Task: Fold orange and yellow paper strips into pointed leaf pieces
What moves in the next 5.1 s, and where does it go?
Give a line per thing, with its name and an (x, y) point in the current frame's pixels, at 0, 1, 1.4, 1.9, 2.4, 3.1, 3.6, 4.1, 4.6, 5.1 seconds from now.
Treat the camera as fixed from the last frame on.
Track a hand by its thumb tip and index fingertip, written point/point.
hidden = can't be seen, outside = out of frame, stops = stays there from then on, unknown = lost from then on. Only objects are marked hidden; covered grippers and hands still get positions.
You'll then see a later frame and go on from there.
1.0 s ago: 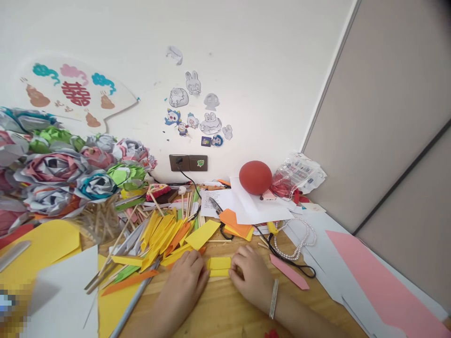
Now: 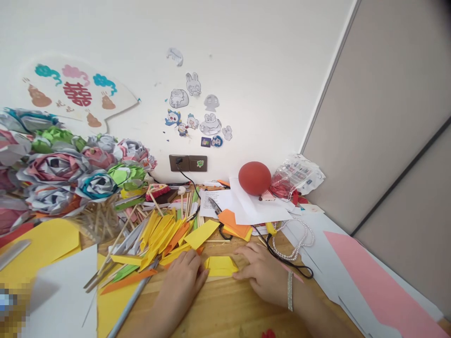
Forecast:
yellow folded paper strip: (220, 266) (218, 281) (217, 270) (217, 270) (216, 269) (216, 269) (217, 268) (216, 269) (217, 270) (219, 274)
left hand: (201, 267)/(201, 273) (211, 297)/(208, 294) (199, 277)/(208, 272) (199, 274)/(201, 284) (203, 272)/(201, 282) (202, 271)/(200, 278) (203, 272)/(208, 270) (205, 273)/(204, 280) (203, 268)/(201, 274) (203, 280)/(204, 287)
right hand: (245, 273)/(229, 280) (234, 276)/(229, 278) (228, 270)/(230, 272) (229, 272)/(231, 275) (230, 270)/(231, 271) (229, 274)/(217, 275) (232, 271)/(225, 270) (226, 267)/(226, 274) (229, 264)/(229, 265) (225, 273)/(226, 270)

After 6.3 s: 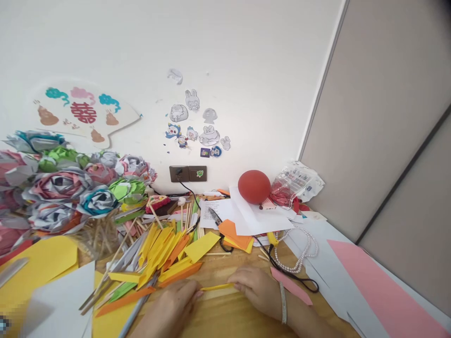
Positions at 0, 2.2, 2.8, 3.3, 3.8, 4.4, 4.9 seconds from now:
yellow folded paper strip: (216, 286) (183, 264) stops
yellow folded paper strip: (202, 246) (228, 288) (226, 293) (226, 290) (226, 291) (232, 289) (231, 286)
right hand: (233, 283)/(225, 288) (236, 288)/(231, 291) (233, 289)/(228, 293) (234, 285)/(229, 289) (236, 285)/(229, 287) (255, 297)/(247, 261) (249, 301)/(240, 269)

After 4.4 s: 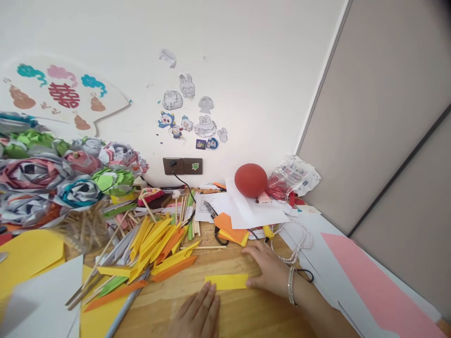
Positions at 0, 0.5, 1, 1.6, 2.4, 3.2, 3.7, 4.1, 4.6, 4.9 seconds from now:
yellow folded paper strip: (227, 282) (225, 279) (215, 303) (211, 300) (213, 296) (216, 293) (215, 297) (214, 294) (212, 293) (220, 296)
left hand: (213, 319)/(220, 300) (214, 317)/(219, 301) (212, 307)/(212, 313) (198, 331)/outside (204, 315)/(204, 320) (207, 319)/(205, 319) (209, 320)/(205, 319) (206, 314)/(197, 306) (198, 294)/(201, 295) (206, 319)/(221, 310)
right hand: (249, 289)/(242, 254) (243, 293)/(235, 262) (221, 311)/(216, 305) (219, 323)/(224, 321) (220, 317)/(221, 315) outside (234, 325)/(223, 330) outside (232, 309)/(238, 313) (236, 280)/(234, 279)

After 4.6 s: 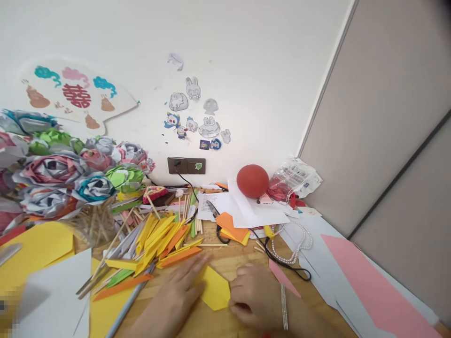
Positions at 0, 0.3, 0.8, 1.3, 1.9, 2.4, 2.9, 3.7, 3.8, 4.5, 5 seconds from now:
yellow folded paper strip: (214, 288) (221, 291) (216, 293) (214, 290) (214, 284) (214, 281) (215, 284) (213, 286) (214, 285) (214, 277) (215, 276)
left hand: (200, 289)/(203, 290) (208, 312)/(222, 304) (201, 306)/(212, 319) (210, 308)/(210, 321) (209, 298)/(207, 308) (210, 294)/(210, 300) (208, 297)/(208, 303) (196, 278)/(205, 271) (197, 280)/(209, 272) (200, 279)/(200, 290) (197, 278)/(197, 286)
right hand: (232, 304)/(239, 308) (237, 277)/(235, 275) (225, 304)/(227, 306) (220, 308)/(221, 311) (217, 306)/(220, 296) (216, 299)/(219, 297) (225, 318)/(218, 321) (219, 327)/(225, 318) (219, 330)/(226, 310) (228, 287)/(230, 288) (227, 282)/(230, 284)

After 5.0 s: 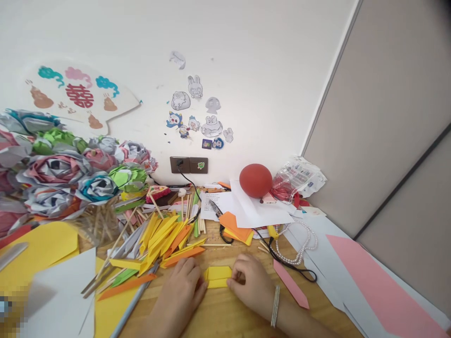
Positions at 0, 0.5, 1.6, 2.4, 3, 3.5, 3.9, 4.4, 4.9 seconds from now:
right hand: (231, 283)/(234, 285) (230, 282)/(232, 280) (232, 283)/(234, 282) (244, 284)/(229, 288) (243, 284)/(228, 291) (231, 296)/(216, 279) (235, 282)/(222, 277) (229, 279)/(225, 272) (229, 280)/(225, 274)

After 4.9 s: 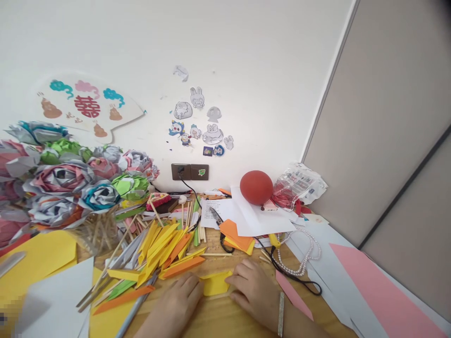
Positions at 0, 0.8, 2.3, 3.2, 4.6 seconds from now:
left hand: (190, 295)/(203, 297) (203, 286)/(203, 301) (208, 291)/(204, 300) (206, 289)/(203, 302) (203, 305)/(217, 298)
right hand: (230, 293)/(226, 286) (228, 286)/(230, 286) (232, 292)/(234, 293) (233, 290)/(235, 294) (225, 293)/(223, 288)

